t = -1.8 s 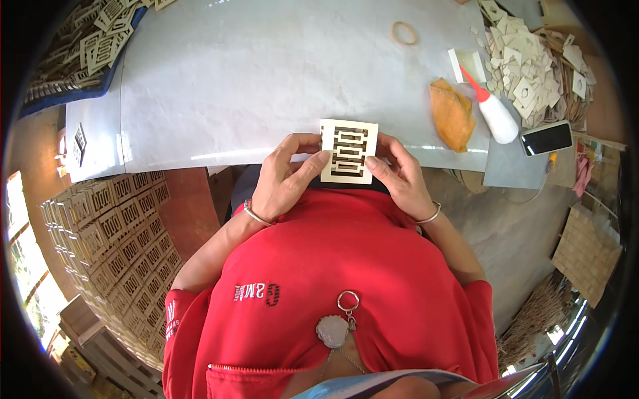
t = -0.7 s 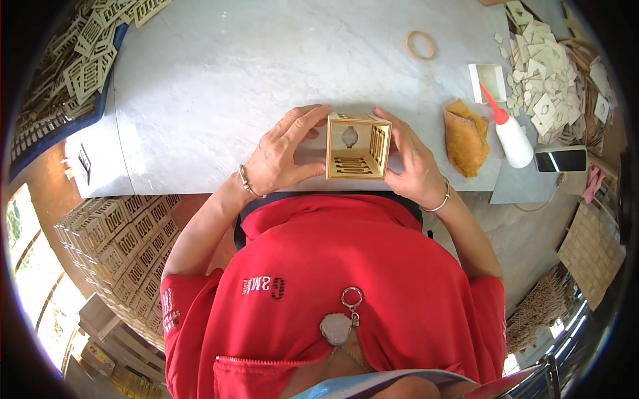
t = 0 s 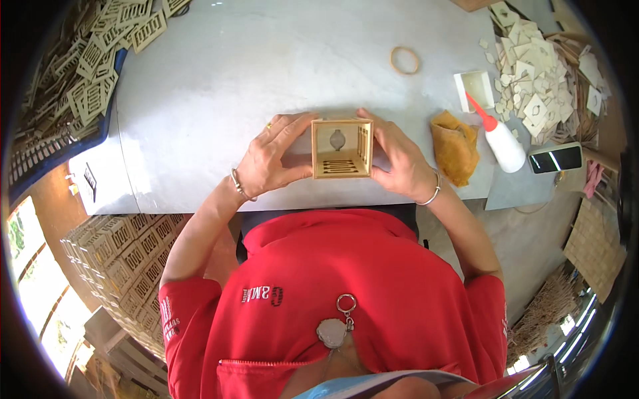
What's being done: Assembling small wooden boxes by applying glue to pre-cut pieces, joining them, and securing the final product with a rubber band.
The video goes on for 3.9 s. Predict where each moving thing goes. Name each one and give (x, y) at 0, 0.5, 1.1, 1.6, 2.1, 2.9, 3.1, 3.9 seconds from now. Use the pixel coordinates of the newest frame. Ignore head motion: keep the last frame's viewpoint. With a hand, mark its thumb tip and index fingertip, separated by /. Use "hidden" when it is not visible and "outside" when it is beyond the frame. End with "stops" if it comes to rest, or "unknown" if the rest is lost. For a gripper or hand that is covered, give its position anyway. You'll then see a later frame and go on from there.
wooden lattice box: (342, 148) (342, 150) (342, 150) (342, 150) (342, 147) (351, 142) (351, 142) (344, 134)
tan rubber band: (404, 60) (394, 74) (346, 184) (339, 112) (338, 121) hidden hidden hidden
tan rubber band: hidden hidden hidden hidden hidden (357, 52) (353, 124) (344, 108)
left hand: (312, 168)/(314, 114) (314, 127)/(296, 60) (288, 161)/(273, 169) (293, 149)/(292, 145) (307, 154)/(316, 135) (319, 101)/(306, 52) (345, 148)/(342, 105) (313, 163)/(305, 162)
right hand: (364, 165)/(364, 110) (409, 82)/(411, 73) (395, 175)/(424, 173) (372, 157)/(381, 146) (366, 153)/(365, 144) (383, 49)/(380, 41) (375, 123)/(378, 115) (371, 165)/(389, 163)

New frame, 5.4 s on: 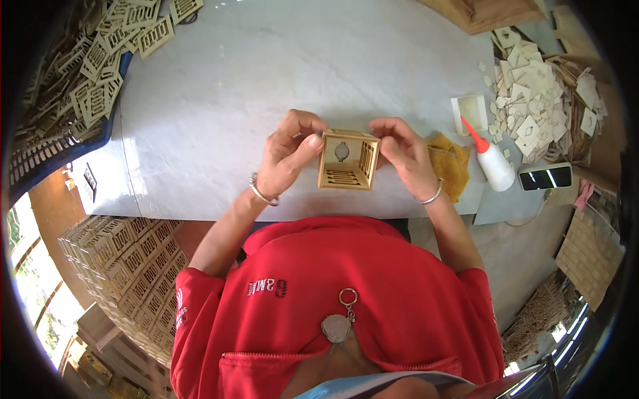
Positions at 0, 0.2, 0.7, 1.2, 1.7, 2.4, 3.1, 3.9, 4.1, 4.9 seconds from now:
wooden lattice box: (348, 160) (349, 162) (348, 163) (353, 144) (348, 151) (142, 171) (138, 179) stops
white glue bottle with red nozzle: (493, 165) (493, 165) (493, 165) (493, 165) (493, 165) (493, 165) (493, 165) (493, 165) (490, 170) (560, 196)
slotted wooden panel: hidden hidden hidden hidden hidden hidden hidden (266, 62) (277, 69) (257, 75)
slotted wooden panel: hidden hidden hidden hidden hidden hidden hidden (198, 116) (188, 128) (188, 128)
bunch of slotted wooden panels: hidden hidden hidden hidden hidden hidden (104, 13) (178, 63) (158, 94) (158, 94)
left hand: (322, 144)/(321, 128) (318, 190)/(316, 125) (322, 182)/(321, 129) (325, 173)/(318, 139) (304, 149)/(307, 140) (151, 190)/(142, 184) outside (250, 36)/(227, 17) (235, 28)/(222, 17) (249, 86)/(248, 87)
right hand: (381, 141)/(376, 128) (372, 185)/(383, 124) (365, 177)/(370, 128) (374, 166)/(367, 137) (373, 164)/(364, 158) (409, 248)/(405, 239) (440, 223)/(437, 221) (490, 148)/(500, 136) (481, 165)/(494, 146) (572, 206)/(579, 179)

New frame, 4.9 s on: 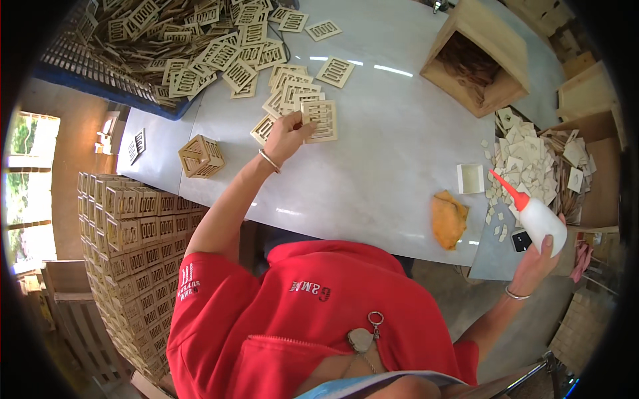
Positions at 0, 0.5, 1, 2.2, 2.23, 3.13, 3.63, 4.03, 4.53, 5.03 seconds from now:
white glue bottle with red nozzle: (537, 220) (475, 182) (456, 175) (480, 188) (479, 189) (466, 198) (463, 191) (465, 191) (464, 196) (464, 207)
slotted wooden panel: (319, 121) (366, 185) (368, 194) (362, 189) (360, 188) (339, 167) (331, 160) stops
slotted wooden panel: (307, 100) (307, 100) (307, 100) (307, 100) (307, 100) (307, 100) (307, 102) (289, 102) (328, 196) (309, 234)
left hand: (314, 125)/(311, 127) (357, 183)/(353, 181) (358, 193)/(355, 191) (347, 186)/(351, 185) (347, 186)/(351, 184) (333, 167)/(330, 169) (327, 115)/(297, 113) (286, 112)/(279, 118) (316, 207)/(327, 171) (300, 233)/(309, 218)
right hand: (551, 232)/(558, 215) (507, 188)/(510, 156) (488, 177)/(492, 147) (509, 189)/(505, 166) (508, 190)/(504, 166) (501, 201)/(487, 173) (496, 198)/(483, 175) (496, 199)/(483, 175) (497, 201)/(487, 172) (495, 211)/(486, 186)

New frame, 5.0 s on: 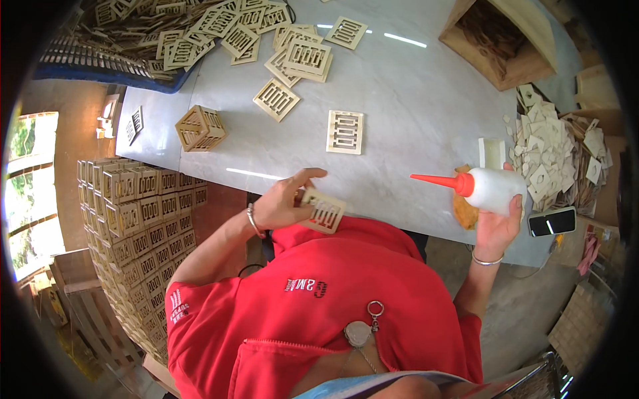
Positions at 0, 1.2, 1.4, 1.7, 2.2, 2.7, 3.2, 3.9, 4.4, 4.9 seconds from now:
white glue bottle with red nozzle: (490, 189) (480, 181) (489, 186) (500, 190) (496, 188) (485, 203) (488, 195) (487, 191) (473, 176) (486, 184)
slotted wooden panel: (321, 210) (381, 183) (381, 182) (380, 181) (378, 174) (366, 167) (345, 137) stops
slotted wooden panel: (276, 100) (276, 100) (276, 100) (276, 100) (276, 100) (276, 100) (276, 100) (287, 115) (373, 181) (369, 179)
left hand: (310, 208)/(321, 191) (359, 188)/(357, 187) (358, 187)/(358, 185) (353, 183)/(356, 182) (348, 175)/(355, 175) (338, 167)/(345, 165) (314, 135)/(301, 140) (283, 121)/(270, 102) (364, 174)/(356, 151) (356, 171)/(348, 150)
right hand: (520, 196)/(511, 167) (500, 186)/(513, 152) (506, 193)/(521, 160) (517, 194)/(527, 167) (519, 192)/(517, 164) (506, 210)/(507, 168) (511, 202)/(506, 168) (510, 197)/(504, 164) (493, 186)/(503, 148) (504, 191)/(515, 157)

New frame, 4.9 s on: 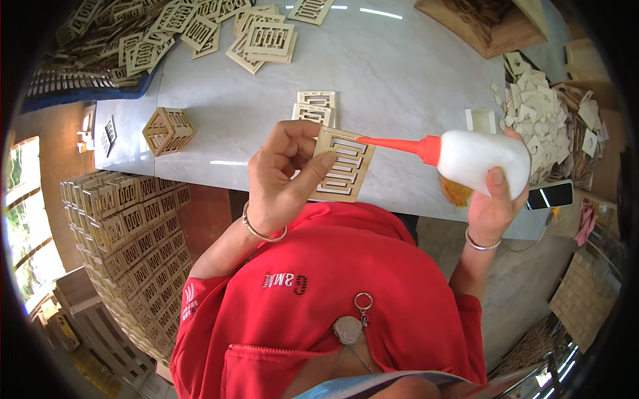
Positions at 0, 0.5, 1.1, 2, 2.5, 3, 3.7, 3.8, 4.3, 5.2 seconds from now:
white glue bottle with red nozzle: (476, 161) (483, 160) (466, 177) (476, 162) (479, 161) (479, 155) (489, 170) (488, 171) (477, 168) (488, 170)
slotted wooden panel: (341, 165) (336, 167) (328, 155) (293, 139) stops
slotted wooden panel: (270, 39) (270, 39) (270, 39) (270, 39) (268, 39) (312, 97) (314, 198) (310, 206) (359, 157) (369, 161)
left hand: (328, 157)/(318, 134) (317, 147)/(312, 129) (306, 135)/(304, 119) (262, 74)/(253, 56) (270, 59)/(274, 26) (289, 74)/(316, 72) (311, 205)/(329, 180) (304, 205)/(316, 187) (342, 162)/(342, 144) (354, 167)/(351, 153)
right hand: (497, 169)/(507, 130) (506, 166)/(506, 133) (490, 184)/(490, 138) (499, 171)/(491, 137) (502, 168)/(492, 137) (505, 164)/(498, 131) (514, 180)/(508, 149) (513, 180)/(506, 148) (499, 179)/(503, 143) (505, 176)/(518, 148)

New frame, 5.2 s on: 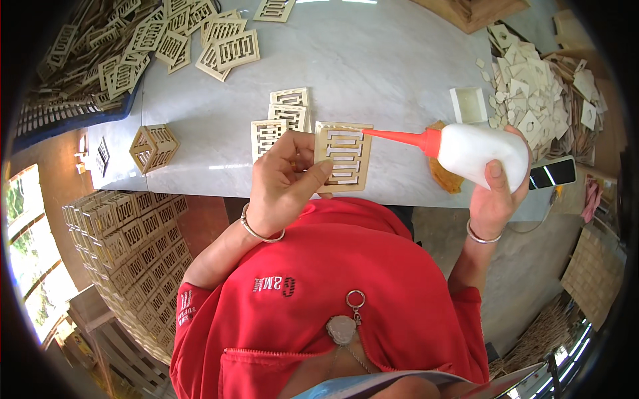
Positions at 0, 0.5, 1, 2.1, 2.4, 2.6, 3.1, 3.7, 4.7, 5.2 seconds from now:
white glue bottle with red nozzle: (475, 154) (479, 151) (479, 160) (495, 154) stops
slotted wooden panel: (267, 139) (267, 139) (267, 139) (267, 139) (267, 139) (267, 139) (267, 139) (267, 139) (267, 150) (319, 144)
slotted wooden panel: (342, 157) (346, 159) (344, 155) (337, 149) (340, 148) (339, 149) (354, 145) stops
wooden square with lantern-shaped hole: hidden hidden hidden (529, 127) (525, 126) (519, 139) (407, 112) (357, 118) stops
left hand: (327, 164)/(323, 150) (326, 163)/(326, 149) (323, 158)/(325, 145) (326, 151)/(322, 141) (329, 151)/(319, 135) (325, 155)/(314, 140) (341, 176)/(349, 160) (339, 178)/(345, 163) (257, 144)/(249, 149) (316, 137)/(308, 137)
right hand: (495, 159)/(509, 127) (503, 156)/(503, 126) (502, 165)/(499, 131) (516, 154)/(527, 149) (520, 136)/(530, 120) (523, 133)/(531, 122) (419, 111)/(423, 100) (375, 114)/(377, 111) (366, 126)/(374, 124) (366, 128)/(372, 125)

